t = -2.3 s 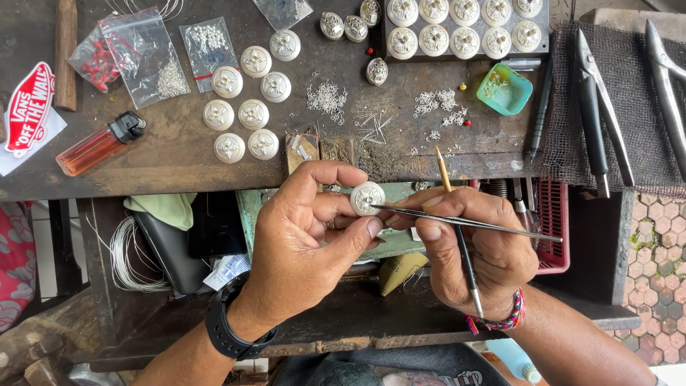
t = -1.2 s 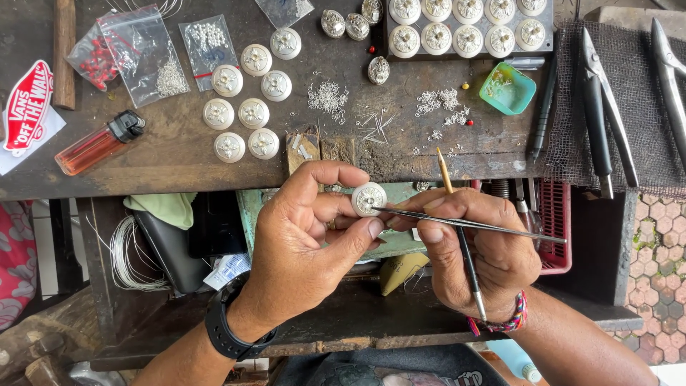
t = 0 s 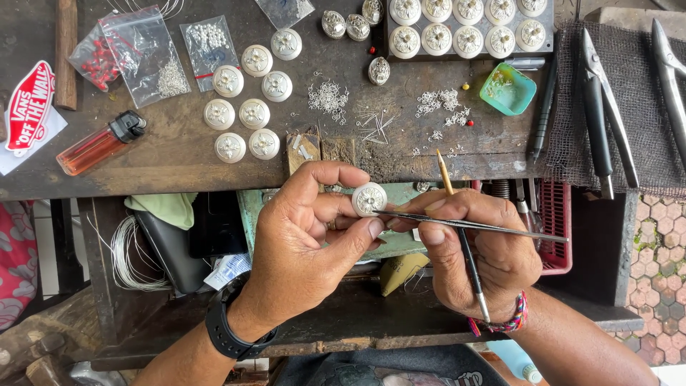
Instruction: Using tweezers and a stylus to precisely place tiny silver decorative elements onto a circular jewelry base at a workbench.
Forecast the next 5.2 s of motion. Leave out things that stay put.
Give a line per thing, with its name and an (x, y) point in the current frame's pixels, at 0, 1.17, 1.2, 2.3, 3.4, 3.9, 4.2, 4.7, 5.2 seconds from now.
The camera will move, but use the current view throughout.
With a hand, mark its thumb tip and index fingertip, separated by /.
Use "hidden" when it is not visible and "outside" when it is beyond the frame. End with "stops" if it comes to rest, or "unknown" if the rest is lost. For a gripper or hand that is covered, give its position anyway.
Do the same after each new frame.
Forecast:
round ornate silver jewelry base: (369, 199) (369, 197) (369, 197) (371, 210) (363, 183) stops
long metal tweezers: (472, 224) (505, 222) (506, 223) (556, 210) (465, 242) (472, 234) (469, 169) (452, 171) (453, 170)
thin black stylus with wooden tip: (463, 235) (492, 232) (493, 233) (553, 223) (461, 227) (464, 220) (468, 181) (453, 184) (454, 184)
left hand: (383, 224)/(366, 186) (377, 219)/(370, 182) (376, 218)/(370, 181) (371, 233)/(377, 191) (376, 206)/(358, 171) (372, 203)/(357, 166) stops
right hand: (431, 223)/(439, 216) (464, 222)/(466, 215) (467, 222)/(467, 216) (520, 206)/(541, 186) (432, 233)/(436, 216) (435, 229)/(438, 217) (444, 182)/(450, 173) (427, 184)/(433, 174) (427, 184)/(433, 174)

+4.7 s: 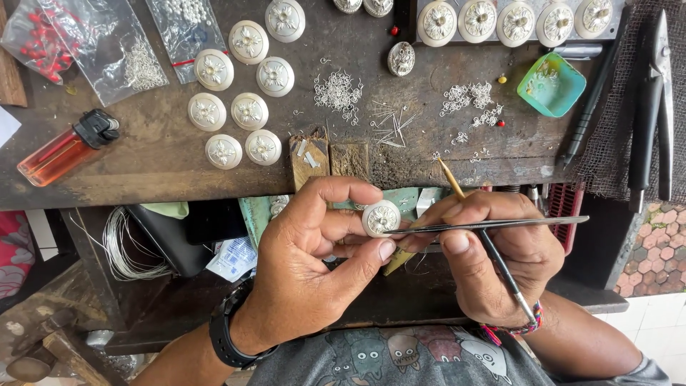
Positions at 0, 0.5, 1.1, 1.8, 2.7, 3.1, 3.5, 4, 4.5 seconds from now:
round ornate silver jewelry base: (381, 219) (381, 218) (379, 220) (380, 219) (384, 226) (387, 239) (392, 243) stops
long metal tweezers: (486, 224) (486, 223) (489, 237) (489, 235) (535, 275) (520, 291) (501, 303) (493, 310) (493, 312)
thin black stylus with wooden tip: (486, 240) (486, 239) (484, 247) (485, 247) (523, 273) (518, 290) (498, 292) (494, 299) (493, 298)
left hand: (388, 245)/(375, 201) (388, 245)/(375, 201) (387, 247)/(375, 203) (387, 247)/(375, 201) (385, 253)/(389, 204) (384, 263)/(395, 213) (389, 267)/(401, 219) (392, 264)/(402, 220) (398, 263)/(397, 221)
right hand: (457, 238)/(462, 220) (457, 238)/(462, 220) (453, 243)/(460, 226) (456, 241)/(462, 226) (488, 269)/(477, 266) (479, 278)/(490, 265) (458, 292)/(455, 277) (457, 293)/(465, 278) (455, 294)/(463, 279)

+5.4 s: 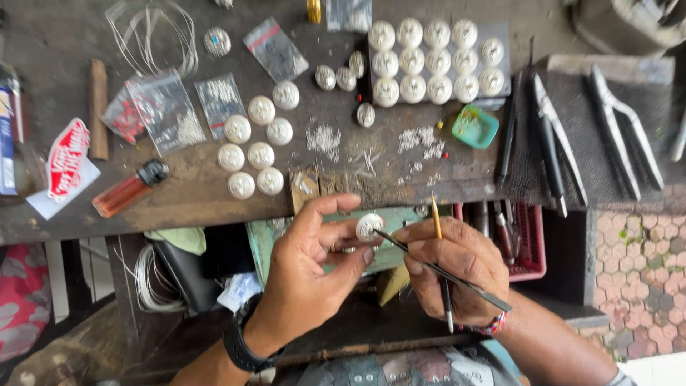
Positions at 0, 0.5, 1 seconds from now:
round ornate silver jewelry base: (370, 227) (379, 180) (293, 117)
long metal tweezers: (442, 270) (463, 216) (374, 125)
thin black stylus with wooden tip: (442, 263) (461, 222) (375, 161)
left hand: (372, 254)/(360, 204) (355, 256)/(349, 237) (347, 255)/(338, 249)
right hand: (420, 257)/(419, 250) (437, 206)/(443, 202) (345, 123)/(351, 109)

